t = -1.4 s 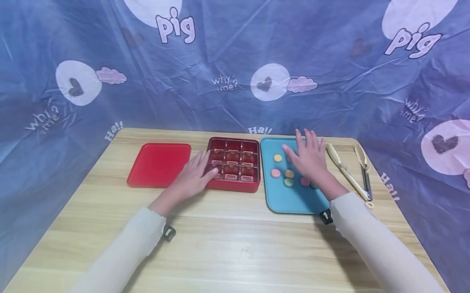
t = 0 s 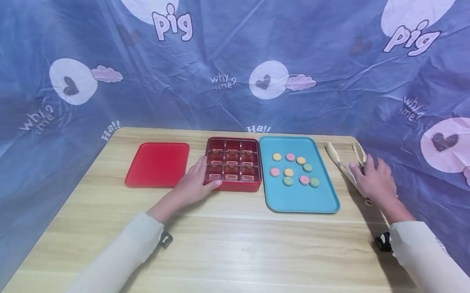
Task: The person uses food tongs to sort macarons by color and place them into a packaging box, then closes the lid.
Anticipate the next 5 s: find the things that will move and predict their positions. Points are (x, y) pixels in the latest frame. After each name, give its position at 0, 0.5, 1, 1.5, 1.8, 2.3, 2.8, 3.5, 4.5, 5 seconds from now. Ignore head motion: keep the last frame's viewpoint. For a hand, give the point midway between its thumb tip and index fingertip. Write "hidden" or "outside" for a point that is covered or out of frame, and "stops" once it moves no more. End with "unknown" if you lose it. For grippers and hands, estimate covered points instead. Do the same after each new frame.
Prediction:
cream food tongs: (352, 168) (354, 169) (354, 169) (354, 169) (353, 168) (354, 168) (355, 169) (353, 168) (341, 175) (338, 178)
right hand: (371, 158) (367, 172) (365, 180) (365, 179) (366, 176) (369, 176) (368, 174) (368, 172) (362, 182) (359, 184)

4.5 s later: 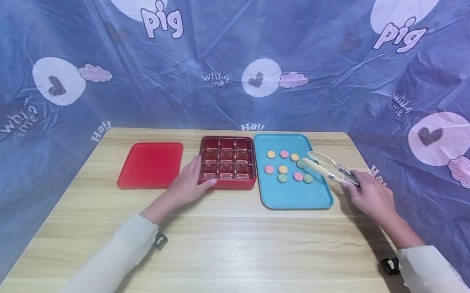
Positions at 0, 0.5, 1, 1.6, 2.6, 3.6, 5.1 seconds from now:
cream food tongs: (334, 171) (332, 174) (330, 173) (329, 173) (325, 169) (284, 162) (239, 170)
green macaron: (301, 164) (301, 164) (302, 163) (302, 163) (296, 157) (255, 154) (210, 168)
right hand: (354, 177) (351, 179) (351, 177) (349, 178) (346, 174) (305, 167) (256, 172)

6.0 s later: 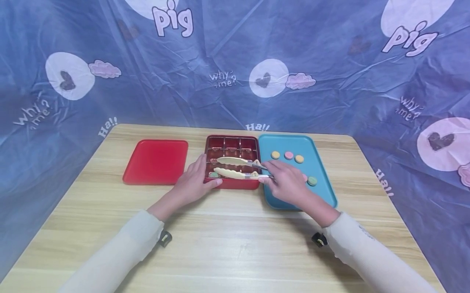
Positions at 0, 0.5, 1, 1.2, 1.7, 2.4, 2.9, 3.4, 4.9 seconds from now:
cream food tongs: (248, 169) (264, 171) (297, 174) (314, 176) (335, 187) (344, 195) (343, 195) (342, 196) (327, 180)
green macaron: (312, 181) (312, 181) (312, 181) (312, 181) (312, 181) (312, 181) (312, 180) (312, 181) (296, 167)
right hand: (265, 172) (280, 174) (315, 179) (331, 182) (357, 193) (365, 200) (364, 202) (364, 203) (348, 186)

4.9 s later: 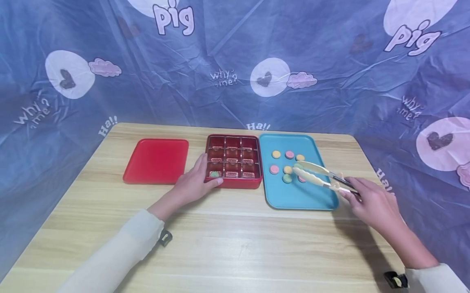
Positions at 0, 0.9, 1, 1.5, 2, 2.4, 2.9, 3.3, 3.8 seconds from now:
cream food tongs: (328, 180) (289, 164) (284, 163) (264, 159) (253, 158) (246, 158) stops
green macaron: (297, 167) (260, 155) (254, 154) (237, 151) (226, 152) (220, 153) (217, 153) (216, 160) (216, 160)
right hand: (349, 186) (309, 169) (304, 167) (283, 161) (270, 160) (263, 160) stops

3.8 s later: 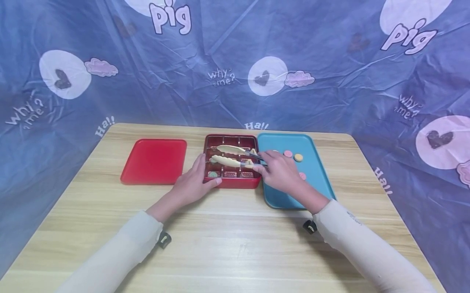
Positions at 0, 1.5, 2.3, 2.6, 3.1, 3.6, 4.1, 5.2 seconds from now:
cream food tongs: (245, 159) (300, 180) (315, 191) (315, 192) (314, 193) (312, 193) (313, 193) (308, 175)
green macaron: (286, 177) (286, 177) (286, 177) (286, 177) (284, 178) (283, 179) (283, 178) (277, 161)
right hand: (260, 161) (319, 187) (334, 200) (335, 201) (333, 202) (332, 202) (332, 202) (327, 184)

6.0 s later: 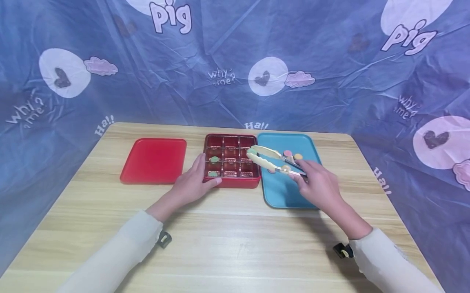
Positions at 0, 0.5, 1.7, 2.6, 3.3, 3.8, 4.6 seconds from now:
cream food tongs: (281, 163) (262, 153) (240, 148) (240, 148) (243, 148) (263, 152) (301, 168)
green macaron: (252, 151) (236, 143) (216, 141) (214, 147) stops
right hand: (299, 168) (278, 159) (254, 151) (254, 151) (258, 152) (279, 159) (318, 176)

